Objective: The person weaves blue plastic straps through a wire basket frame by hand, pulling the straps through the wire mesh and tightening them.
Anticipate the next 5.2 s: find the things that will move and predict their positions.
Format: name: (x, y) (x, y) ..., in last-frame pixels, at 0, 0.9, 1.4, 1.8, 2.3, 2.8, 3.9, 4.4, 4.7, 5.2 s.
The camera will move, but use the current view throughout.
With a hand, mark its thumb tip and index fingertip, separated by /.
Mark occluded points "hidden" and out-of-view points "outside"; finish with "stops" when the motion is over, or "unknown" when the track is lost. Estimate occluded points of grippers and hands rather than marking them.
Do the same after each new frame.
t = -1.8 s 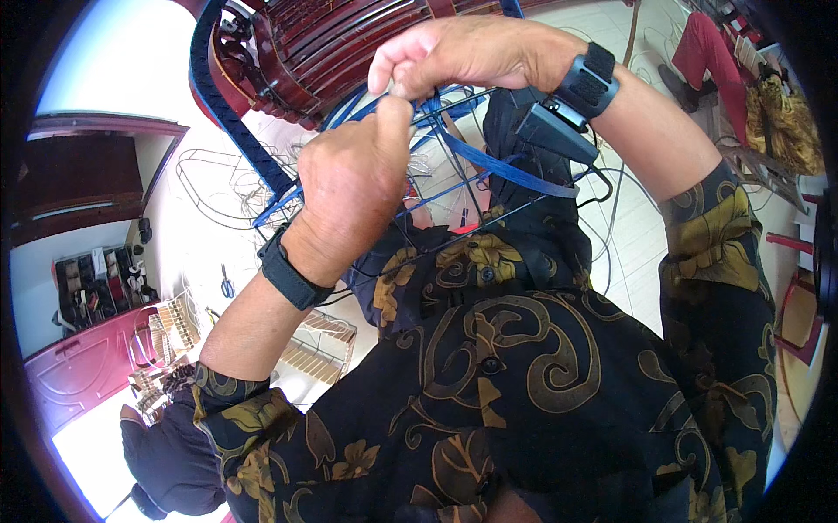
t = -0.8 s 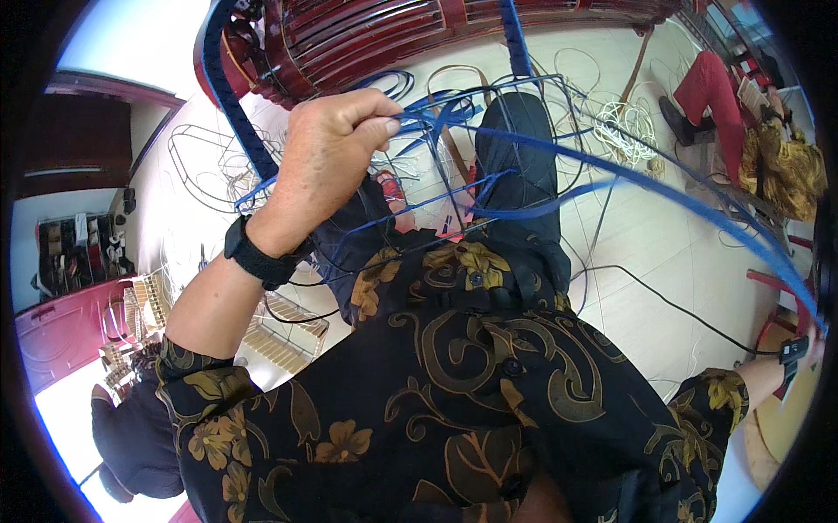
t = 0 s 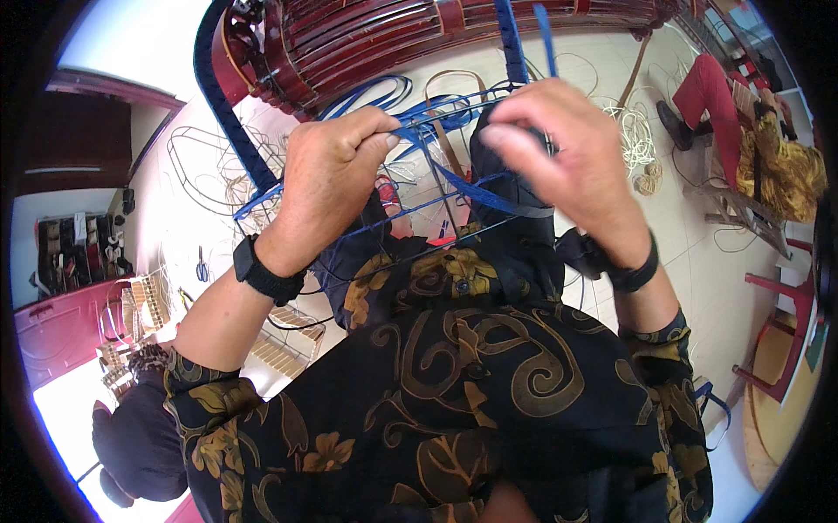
wire basket frame with blue handle: (429, 186) (404, 202) (411, 194) (418, 194) (416, 196) (424, 200) (408, 209) (379, 211) stops
long blue plastic strap: (484, 196) (407, 127) (413, 132) (423, 131) (461, 200) (461, 206) (471, 206) (469, 211) stops
left hand: (386, 135)/(391, 131) (380, 147)/(394, 113) (384, 146)/(397, 127) (406, 125)/(399, 126) (410, 127)/(395, 130) (400, 136)/(400, 135) (412, 147)/(410, 154) (419, 178)/(413, 161) (416, 192)/(406, 148) (420, 180)/(397, 116)
right hand: (497, 134)/(509, 121) (449, 117)/(443, 110) (447, 183)/(442, 145) (455, 164)/(446, 144) (447, 108)/(430, 102) (429, 134)/(392, 146) (427, 133)/(417, 128) (443, 140)/(413, 131) (450, 141)/(425, 128) (440, 139)/(421, 125)

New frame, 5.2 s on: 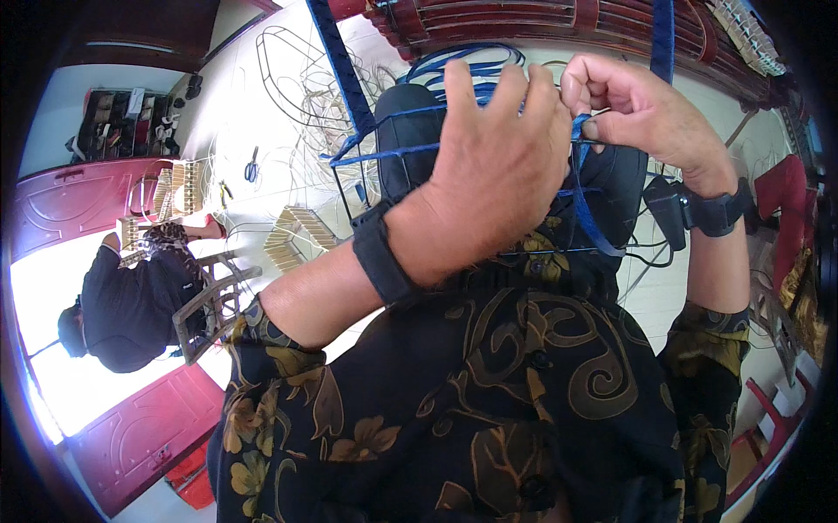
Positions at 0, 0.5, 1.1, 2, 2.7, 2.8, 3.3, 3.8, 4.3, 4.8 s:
wire basket frame with blue handle: (491, 177) (526, 178) (496, 178) (529, 182) (534, 173) (534, 172) (540, 170) (546, 176) (545, 172) (542, 166)
long blue plastic strap: (583, 216) (586, 217) (579, 212) (579, 213) (578, 216) (579, 217) (567, 206) (619, 92) (686, 261) (676, 273)
left hand: (544, 162)/(550, 93) (320, 50)/(319, 12) (204, 112)/(219, 59) (519, 133)/(540, 117) (560, 146)/(550, 153) (558, 143)/(550, 152) (555, 135)/(539, 150) (550, 133)/(535, 144) (541, 111)/(524, 124) (540, 85)/(526, 92)
right hand: (584, 133)/(573, 112) (592, 138)/(580, 117) (578, 131)/(569, 112) (583, 127)/(568, 102) (586, 135)/(590, 112) (586, 129)/(577, 102) (577, 119)/(578, 129) (674, 70)/(682, 49) unknown

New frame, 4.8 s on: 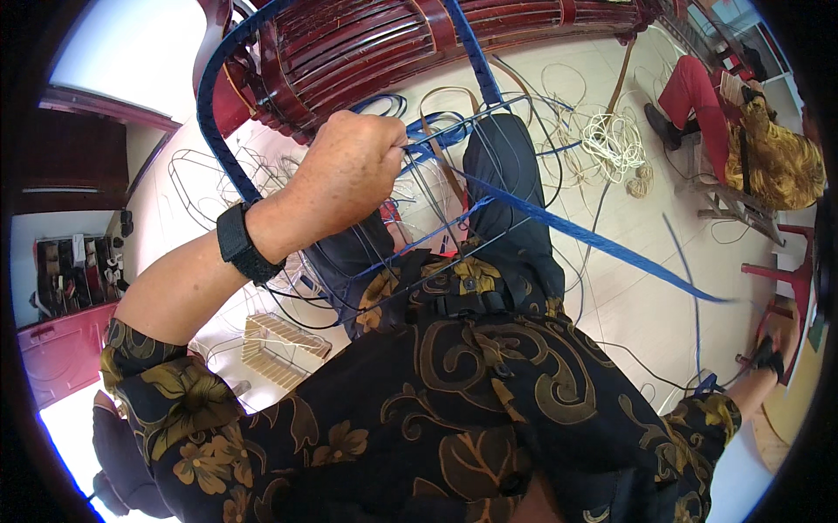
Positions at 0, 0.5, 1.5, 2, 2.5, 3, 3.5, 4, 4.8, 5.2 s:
wire basket frame with blue handle: (429, 209) (419, 221) (419, 224) (419, 226) (419, 229) (416, 232) (417, 231) (416, 229) (421, 232) (421, 234)
long blue plastic strap: (589, 238) (451, 178) (433, 172) (428, 167) (430, 179) (428, 180) (431, 169) (429, 170) (434, 173) (440, 171)
left hand: (399, 142)/(392, 152) (401, 151)/(396, 153) (415, 167)/(418, 177) (414, 164)/(403, 177) (414, 170)/(418, 179) (413, 173)/(416, 182) (413, 170)/(417, 177) (415, 171)/(422, 176) (415, 170)/(426, 167) (422, 173)/(413, 185)
right hand: (786, 273)/(793, 262) (474, 178)/(475, 151) (465, 202)/(463, 189) (441, 174)/(456, 181) (447, 180)/(461, 187) (449, 179)/(459, 184) (450, 169)/(465, 170) (448, 180)/(465, 173) (454, 185)/(469, 175) (459, 177)/(473, 175)

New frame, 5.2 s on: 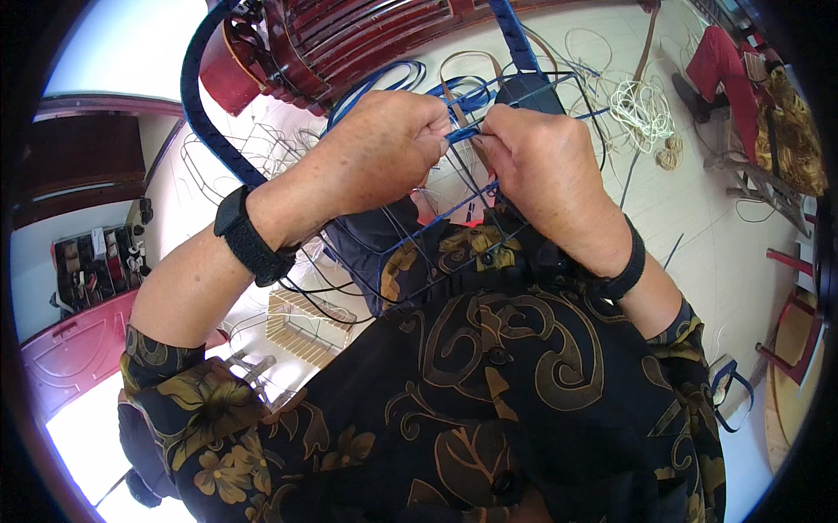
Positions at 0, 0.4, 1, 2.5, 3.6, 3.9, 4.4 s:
wire basket frame with blue handle: (443, 203) (446, 200) (445, 196) (454, 196) stops
long blue plastic strap: (461, 133) (457, 136) (460, 142) (470, 190) (474, 201) (474, 173) (477, 179)
left hand: (442, 136)/(432, 149) (438, 140)/(437, 154) (447, 150)/(438, 167) (431, 139)/(429, 127) (427, 153)/(437, 134) (425, 148)/(424, 125) (428, 155)/(433, 118)
right hand: (483, 140)/(498, 138) (479, 139)/(497, 140) (485, 146)/(499, 149) (499, 104)/(520, 107) (451, 142)/(448, 150) (444, 136)/(446, 146) (453, 137)/(453, 146)

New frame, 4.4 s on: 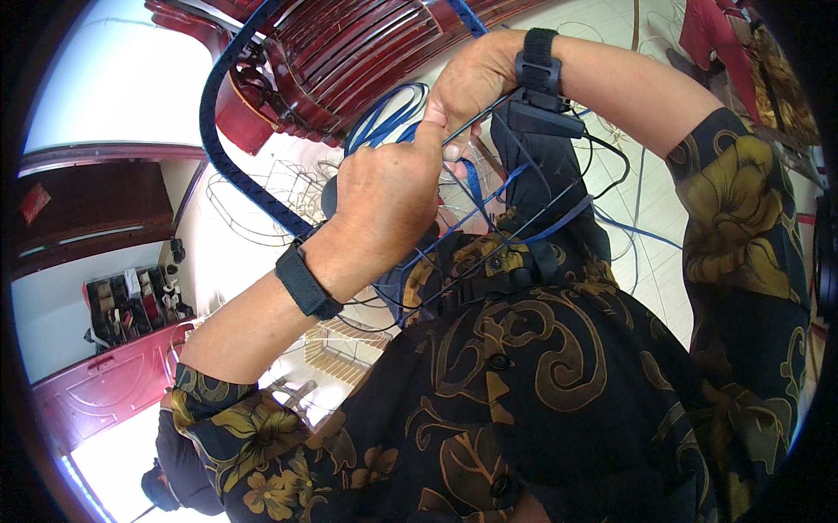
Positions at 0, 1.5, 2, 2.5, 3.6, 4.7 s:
long blue plastic strap: (474, 186) (460, 140) (551, 117) (571, 142) (441, 135) (455, 150)
left hand: (424, 171)/(422, 136) (424, 158)/(423, 165) (415, 151)/(423, 153) (400, 131)/(403, 127) (404, 141)/(415, 138) (438, 151)/(433, 164)
right hand: (448, 151)/(450, 159) (501, 140)/(496, 122) unknown

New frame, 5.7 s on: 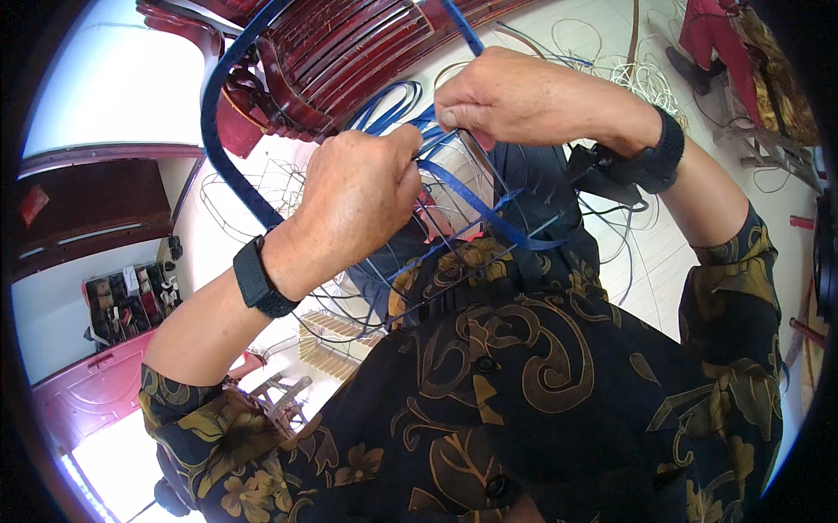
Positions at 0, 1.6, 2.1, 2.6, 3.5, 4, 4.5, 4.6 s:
long blue plastic strap: (478, 207) (528, 67) (620, 181) (525, 210) (441, 171) (485, 213) stops
left hand: (403, 164)/(400, 163) (447, 160)/(437, 169) (413, 147)/(421, 153) (423, 151)/(432, 152) (402, 163)/(410, 157) (405, 155)/(412, 157) stops

